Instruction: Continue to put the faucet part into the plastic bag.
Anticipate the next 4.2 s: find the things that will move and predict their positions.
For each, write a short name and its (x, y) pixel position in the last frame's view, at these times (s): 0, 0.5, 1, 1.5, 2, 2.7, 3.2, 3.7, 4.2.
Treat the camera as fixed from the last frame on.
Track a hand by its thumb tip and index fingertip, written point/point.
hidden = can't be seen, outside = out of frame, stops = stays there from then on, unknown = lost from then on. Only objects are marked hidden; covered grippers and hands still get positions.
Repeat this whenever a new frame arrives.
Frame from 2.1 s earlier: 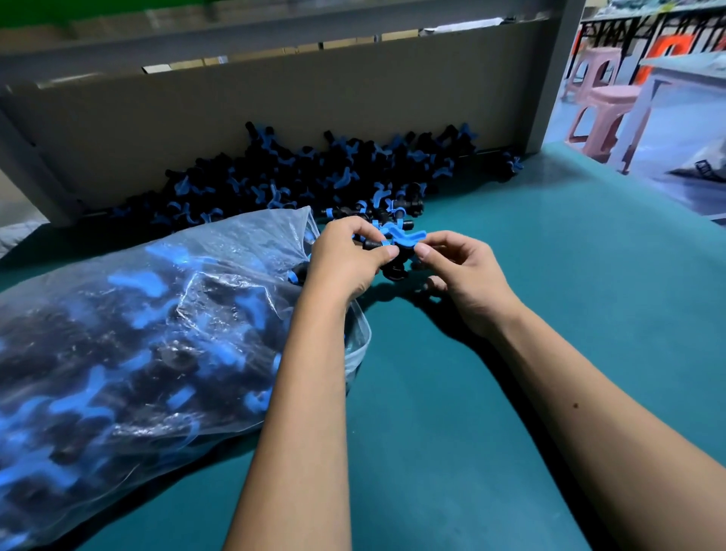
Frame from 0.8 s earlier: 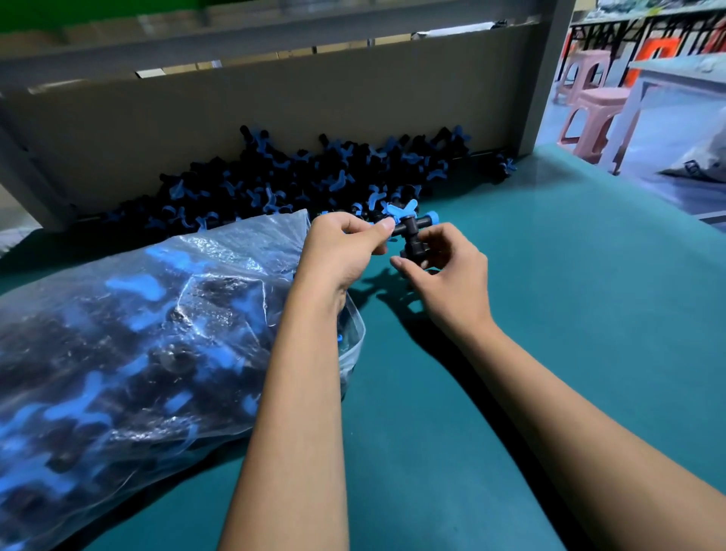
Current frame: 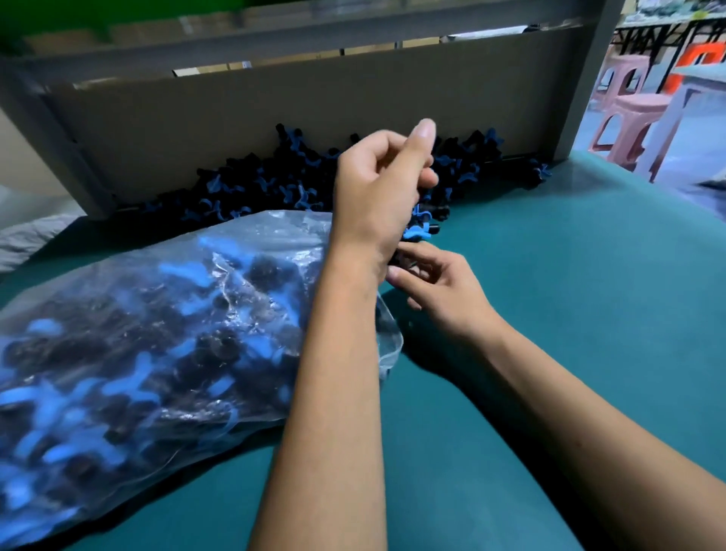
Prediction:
black faucet valve with blue handle: (417, 232) (418, 237) (418, 241) (418, 244) (424, 244) (441, 249) (442, 242) (437, 253) (436, 231)
left hand: (420, 133)/(420, 170) (420, 117)/(420, 148) (382, 146)/(389, 175) (391, 212)/(395, 234) (402, 216)/(403, 229) (432, 256)/(418, 245) (427, 246)/(411, 238) (438, 269)/(415, 259) (431, 235)/(410, 247)

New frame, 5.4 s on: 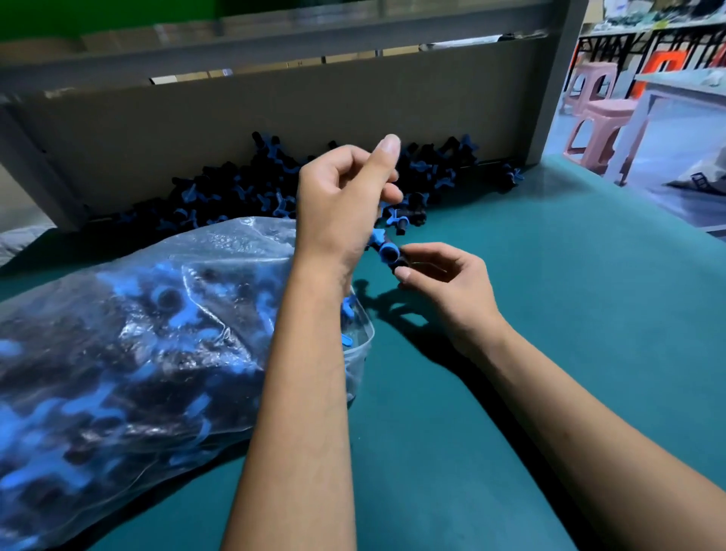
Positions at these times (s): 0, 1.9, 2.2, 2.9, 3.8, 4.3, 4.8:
black faucet valve with blue handle: (397, 219) (397, 219) (397, 219) (386, 229) (406, 264) (413, 257) (417, 251)
left hand: (388, 146)/(389, 186) (398, 148)/(398, 185) (358, 167)/(371, 198) (349, 206)/(363, 230) (405, 263)/(387, 255) (413, 255)/(397, 253) (399, 238)/(383, 245)

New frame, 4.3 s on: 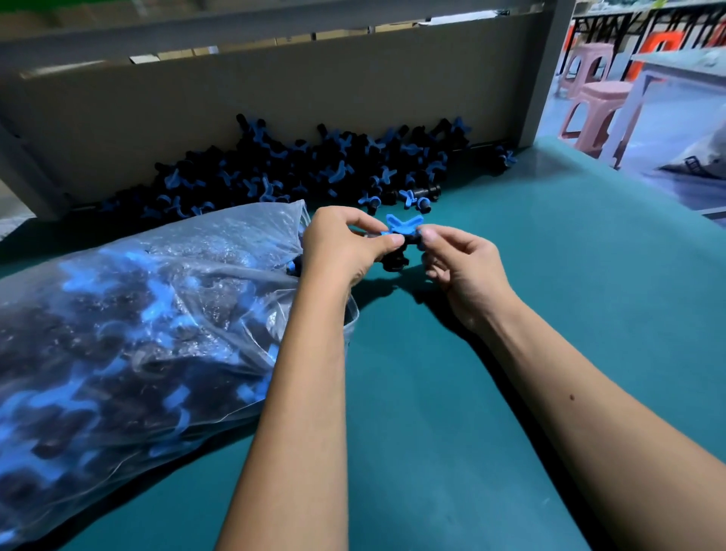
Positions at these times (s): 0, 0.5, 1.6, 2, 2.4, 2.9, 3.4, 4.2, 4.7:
black faucet valve with blue handle: (416, 199) (416, 199) (416, 199) (416, 199) (416, 199) (409, 201) (398, 247) (409, 236) (409, 235)
left hand: (402, 239)/(386, 237) (388, 221)/(371, 228) (374, 97)/(374, 144) (381, 111)/(377, 130) (348, 122)/(358, 163) (342, 190)/(352, 217) (379, 236)/(370, 222) (397, 251)/(391, 234) (391, 240)/(380, 237)
right hand: (423, 234)/(418, 234) (435, 229)/(435, 230) (342, 274)/(346, 257) unknown

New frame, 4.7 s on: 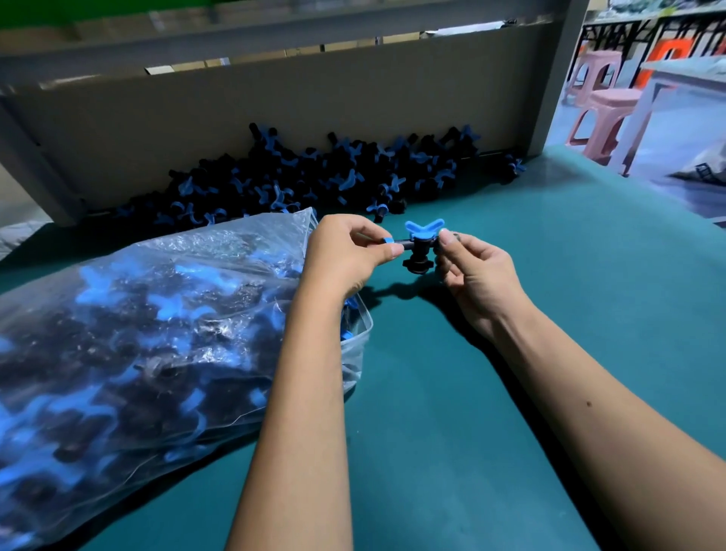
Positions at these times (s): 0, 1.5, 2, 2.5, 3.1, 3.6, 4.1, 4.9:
black faucet valve with blue handle: hidden hidden hidden hidden hidden (399, 222) (409, 219) (396, 248)
black faucet valve with blue handle: hidden hidden hidden hidden hidden (408, 243) (426, 256) (426, 256)
left hand: (402, 249)/(391, 245) (394, 120)/(403, 171) (384, 115)/(398, 149) (336, 215)/(347, 226) (344, 226)/(343, 234) (344, 232)/(343, 231) (366, 236)/(367, 229) (392, 252)/(380, 249)
right hand: (438, 238)/(432, 243) (361, 279)/(363, 269) unknown

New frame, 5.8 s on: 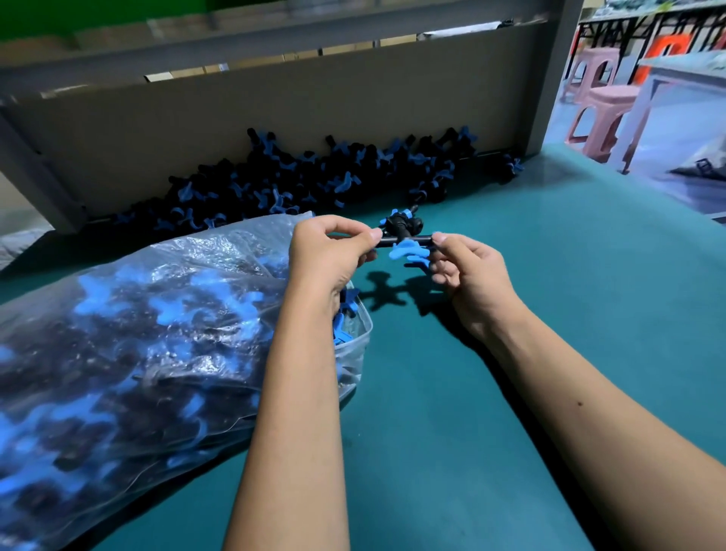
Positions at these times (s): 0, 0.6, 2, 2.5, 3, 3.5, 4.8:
black faucet valve with blue handle: (424, 261) (424, 261) (424, 261) (424, 261) (424, 261) (410, 255) (398, 235)
left hand: (381, 239)/(373, 239) (375, 203)/(378, 235) (336, 103)/(347, 107) unknown
right hand: (428, 239)/(423, 244) (398, 251)/(387, 250) (299, 283)/(313, 283) unknown

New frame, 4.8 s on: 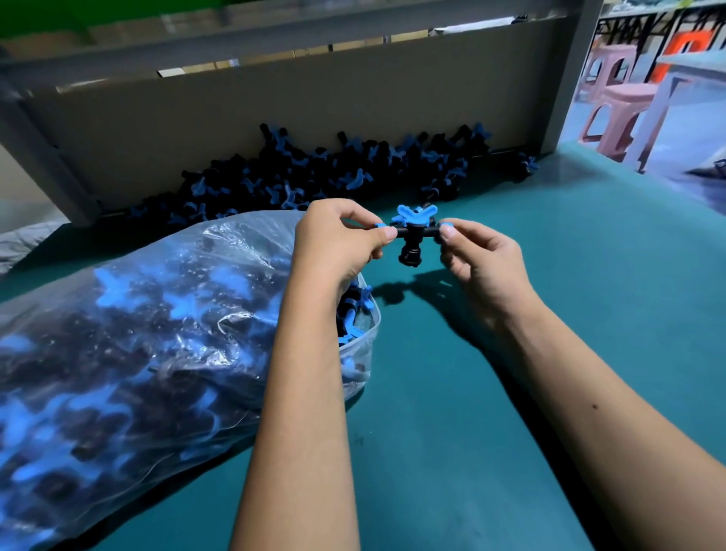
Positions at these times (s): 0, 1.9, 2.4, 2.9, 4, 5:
black faucet valve with blue handle: hidden hidden hidden (413, 230) (415, 245) (404, 238)
left hand: (391, 237)/(380, 234) (414, 143)/(416, 160) (372, 163)/(381, 177) (363, 200)/(369, 213) (394, 260)/(381, 253) (403, 219)/(395, 250)

